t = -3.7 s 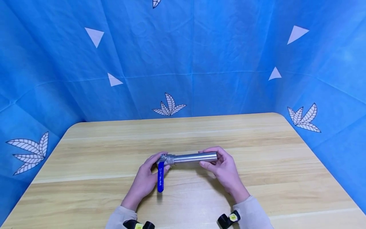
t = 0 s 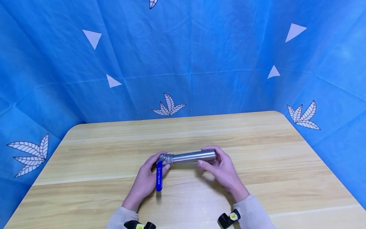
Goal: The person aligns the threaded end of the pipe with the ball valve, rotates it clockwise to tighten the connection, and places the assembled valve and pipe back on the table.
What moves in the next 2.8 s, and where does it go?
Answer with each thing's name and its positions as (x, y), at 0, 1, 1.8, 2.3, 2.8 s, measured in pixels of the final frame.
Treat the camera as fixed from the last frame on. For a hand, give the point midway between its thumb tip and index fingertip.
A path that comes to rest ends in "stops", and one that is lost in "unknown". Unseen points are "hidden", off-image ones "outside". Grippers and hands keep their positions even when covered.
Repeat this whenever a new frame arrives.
steel pipe: (194, 156) (196, 156) (193, 153) (191, 150) (191, 150)
left hand: (166, 159) (165, 159) (162, 157) (158, 154) (157, 153)
right hand: (198, 158) (200, 154) (202, 152) stops

